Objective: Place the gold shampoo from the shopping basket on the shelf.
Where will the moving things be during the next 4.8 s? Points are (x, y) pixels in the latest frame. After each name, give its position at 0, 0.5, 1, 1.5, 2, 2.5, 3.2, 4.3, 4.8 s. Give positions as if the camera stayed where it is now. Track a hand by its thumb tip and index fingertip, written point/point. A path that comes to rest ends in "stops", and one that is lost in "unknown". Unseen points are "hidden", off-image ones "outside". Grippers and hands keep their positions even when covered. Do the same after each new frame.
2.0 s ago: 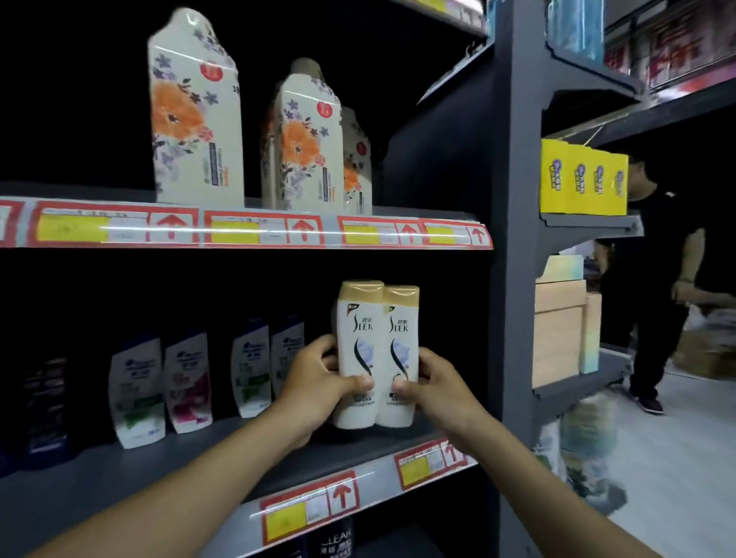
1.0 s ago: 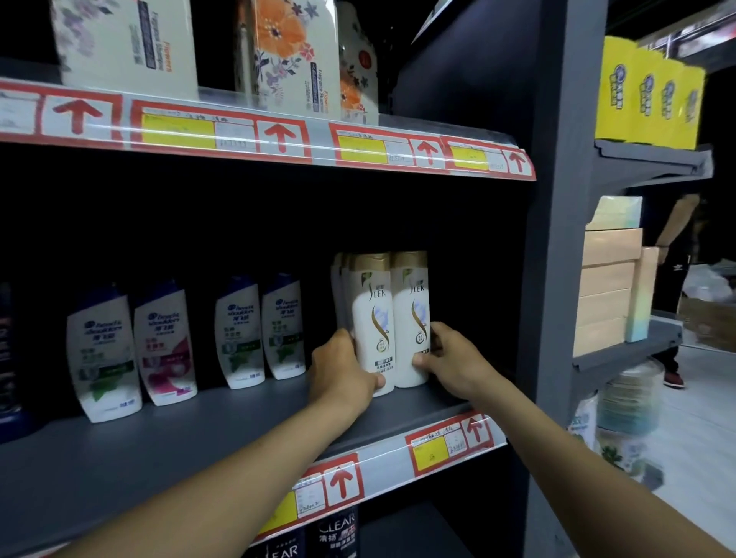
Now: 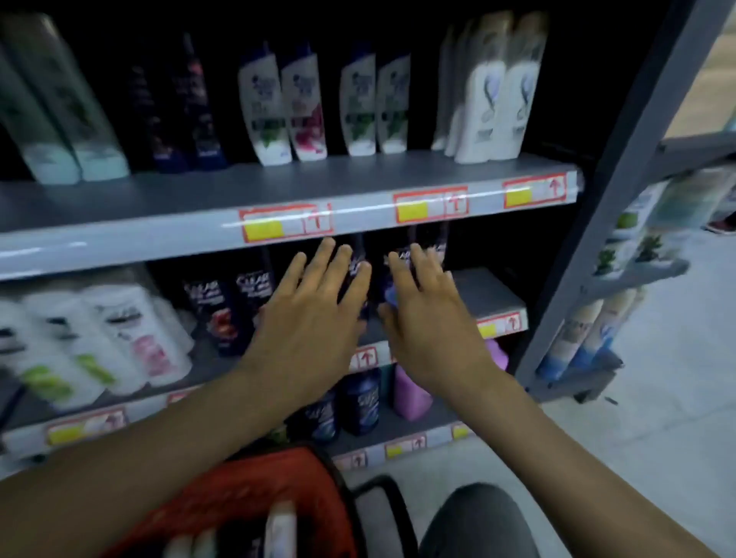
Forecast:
white Slek shampoo bottle with gold cap: (281, 532) (281, 532) outside outside outside outside (293, 415) (541, 98) (537, 92)
left hand: (365, 319)/(364, 256) outside outside outside outside outside (277, 434)/(284, 387) (539, 105)/(535, 88) (526, 94)/(519, 92)
right hand: (379, 300)/(395, 248) outside/(271, 543) outside outside outside outside (288, 444)/(296, 406) (546, 111)/(547, 84) (560, 104)/(577, 72)

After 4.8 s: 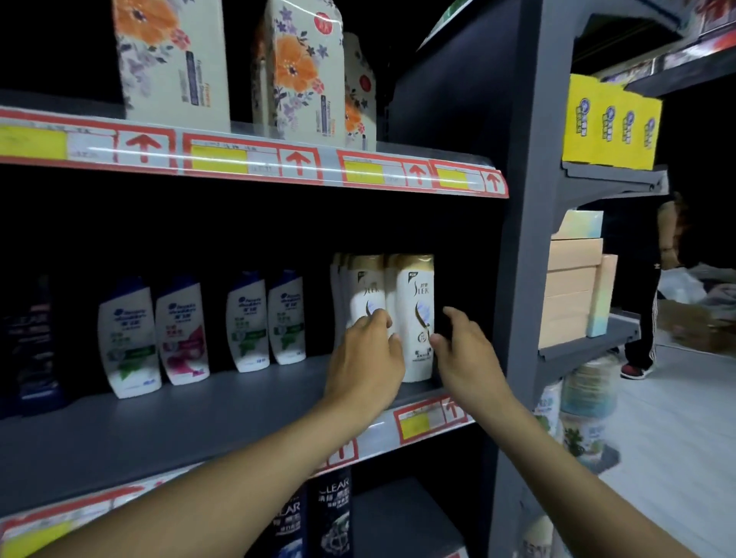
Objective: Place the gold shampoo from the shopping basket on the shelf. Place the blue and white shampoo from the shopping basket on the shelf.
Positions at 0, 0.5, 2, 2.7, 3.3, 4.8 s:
blue and white shampoo bottle with green leaves: hidden hidden hidden hidden outside (243, 333)
blue and white shampoo bottle with pink label: hidden hidden hidden hidden outside (282, 326)
left hand: (397, 330)/(392, 325) outside unknown
right hand: (433, 334)/(444, 303) outside unknown

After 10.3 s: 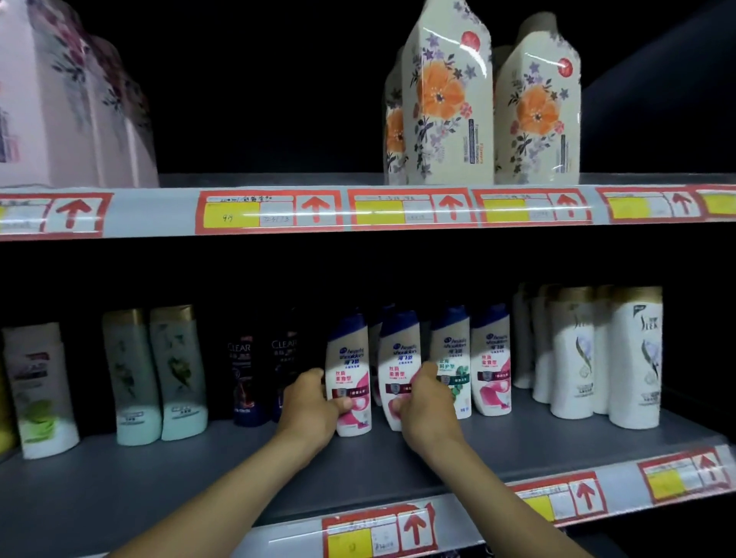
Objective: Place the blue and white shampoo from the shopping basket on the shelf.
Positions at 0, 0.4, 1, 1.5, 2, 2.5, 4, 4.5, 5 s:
blue and white shampoo bottle with green leaves: outside outside outside outside outside outside (357, 402) (360, 391) (359, 387)
blue and white shampoo bottle with pink label: (348, 375) (353, 372) (322, 444) hidden hidden hidden hidden hidden hidden
blue and white shampoo bottle with pink label: (399, 369) (395, 368) (376, 427) hidden hidden hidden hidden hidden hidden
left hand: (353, 400)/(347, 384) (359, 399)/(352, 388) outside outside outside outside (364, 449)/(356, 386) (365, 429)/(349, 394) (368, 424)/(352, 392)
right hand: (408, 402)/(417, 377) (397, 400)/(410, 384) outside outside unknown

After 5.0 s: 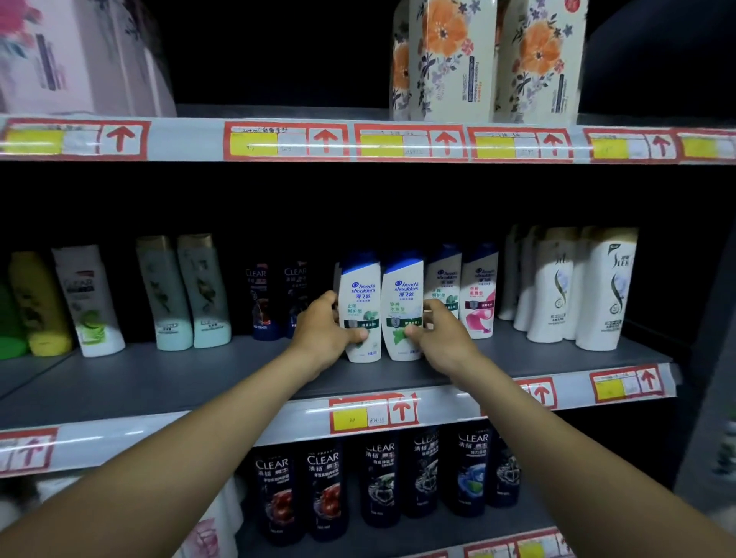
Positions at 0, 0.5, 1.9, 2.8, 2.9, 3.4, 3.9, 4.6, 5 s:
blue and white shampoo bottle with green leaves: hidden outside outside outside outside outside (476, 330) (456, 306) (457, 301)
left hand: (367, 336)/(354, 311) outside/(249, 497) outside outside outside outside (477, 356)/(474, 316) (452, 331)/(453, 326) (444, 343)/(453, 346)
right hand: (406, 328)/(413, 309) (298, 554)/(315, 478) outside outside outside outside (477, 378)/(479, 339) (467, 337)/(463, 317) (478, 341)/(486, 314)

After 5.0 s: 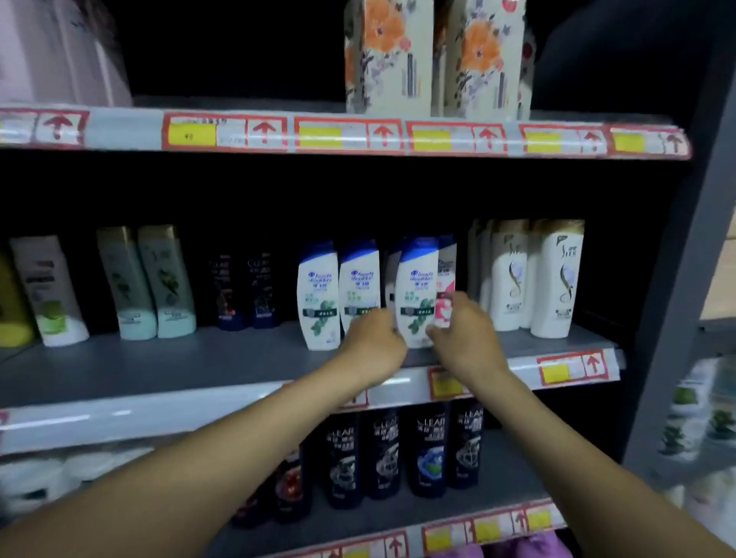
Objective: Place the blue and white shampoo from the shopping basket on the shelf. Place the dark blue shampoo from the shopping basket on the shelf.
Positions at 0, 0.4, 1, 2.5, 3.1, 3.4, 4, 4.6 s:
blue and white shampoo bottle with green leaves: (416, 292) (430, 299) stops
dark blue Clear shampoo bottle with lime label: outside outside outside outside outside (7, 385) (158, 299) (188, 291)
dark blue Clear shampoo bottle with silver label: outside outside outside outside outside (185, 371) (253, 304) (277, 295)
left hand: (391, 329)/(402, 333) outside outside outside outside/(29, 540) (71, 399)/(95, 346) (200, 335)/(190, 295) (208, 319)/(204, 306)
right hand: (428, 328)/(439, 303) outside/(288, 551) outside outside outside/(64, 539) (139, 384)/(133, 337) (210, 337)/(244, 289) (261, 318)/(270, 304)

